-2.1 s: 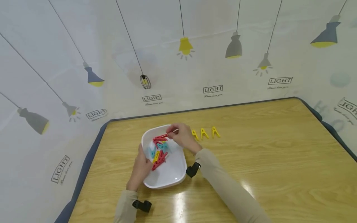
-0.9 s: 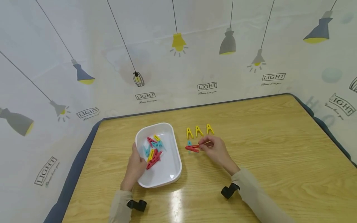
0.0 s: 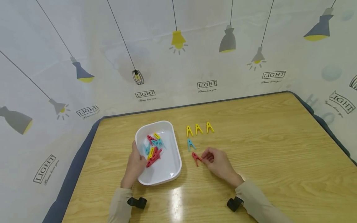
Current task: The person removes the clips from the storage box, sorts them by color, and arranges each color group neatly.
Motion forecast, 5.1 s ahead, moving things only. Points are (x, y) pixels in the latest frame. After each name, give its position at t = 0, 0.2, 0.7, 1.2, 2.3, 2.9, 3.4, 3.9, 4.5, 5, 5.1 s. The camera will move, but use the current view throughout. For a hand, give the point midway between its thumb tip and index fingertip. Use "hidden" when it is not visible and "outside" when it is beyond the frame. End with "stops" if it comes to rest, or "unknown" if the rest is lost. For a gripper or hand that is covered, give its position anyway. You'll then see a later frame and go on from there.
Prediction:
light blue plastic clip: (147, 150) (147, 150) (147, 150) (147, 150) (147, 150) (147, 150) (147, 150) (146, 154) (148, 144) (152, 130) (154, 129)
right hand: (202, 157) (200, 158) (193, 147) (170, 128) (147, 129) (144, 141) (146, 144) (148, 146) (153, 137) (159, 126) (162, 125)

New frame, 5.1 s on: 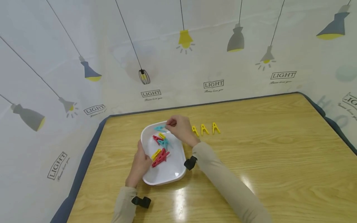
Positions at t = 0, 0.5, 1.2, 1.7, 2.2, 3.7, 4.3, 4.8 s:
light blue plastic clip: (160, 129) (181, 124) (199, 130) (208, 138) (206, 140) stops
right hand: (168, 125) (187, 123) (205, 130) (214, 140) (210, 144) (198, 133) (172, 129) (162, 129)

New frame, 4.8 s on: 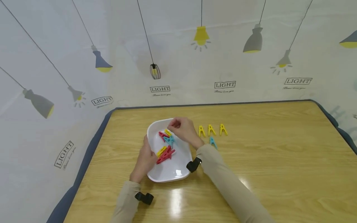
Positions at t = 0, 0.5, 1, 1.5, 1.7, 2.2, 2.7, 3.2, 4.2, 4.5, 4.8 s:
yellow plastic clip: (168, 133) (168, 133) (167, 133) (168, 131) (166, 133) (166, 134) (163, 134) (168, 126) (204, 121) (214, 122) (226, 125)
right hand: (170, 126) (164, 127) (169, 132) (170, 131) (171, 131) (171, 134) (169, 131) (176, 124) (209, 122) (219, 123) (230, 126)

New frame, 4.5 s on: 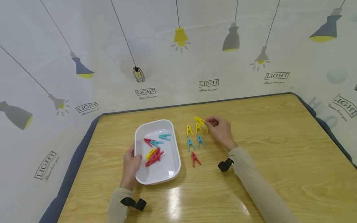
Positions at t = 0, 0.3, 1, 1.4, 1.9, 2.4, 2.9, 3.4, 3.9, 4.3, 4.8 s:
yellow plastic clip: (200, 121) (211, 123) (219, 126) stops
right hand: (205, 122) (215, 123) (222, 127) (222, 125) (216, 121) (205, 116) (193, 116) (182, 118) (173, 119) (167, 120) (158, 121)

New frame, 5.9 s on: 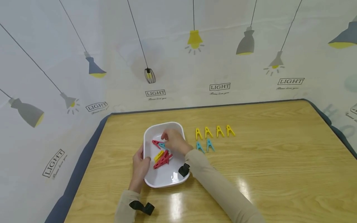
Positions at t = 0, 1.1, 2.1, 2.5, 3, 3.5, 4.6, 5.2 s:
light blue plastic clip: (162, 146) (159, 141) (158, 134) (157, 131) (164, 125) (172, 126) (189, 126) (194, 131)
right hand: (166, 140) (165, 137) (164, 132) (163, 130) (170, 125) (178, 126) (195, 127) (200, 132)

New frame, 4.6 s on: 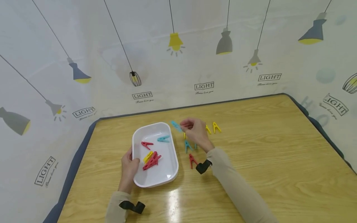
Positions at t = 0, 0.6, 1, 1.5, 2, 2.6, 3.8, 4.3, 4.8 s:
light blue plastic clip: (176, 126) (181, 130) (186, 130) (189, 132) (193, 132) (198, 135) (206, 138) stops
right hand: (181, 126) (186, 130) (191, 130) (194, 132) (197, 132) (202, 135) (210, 138) stops

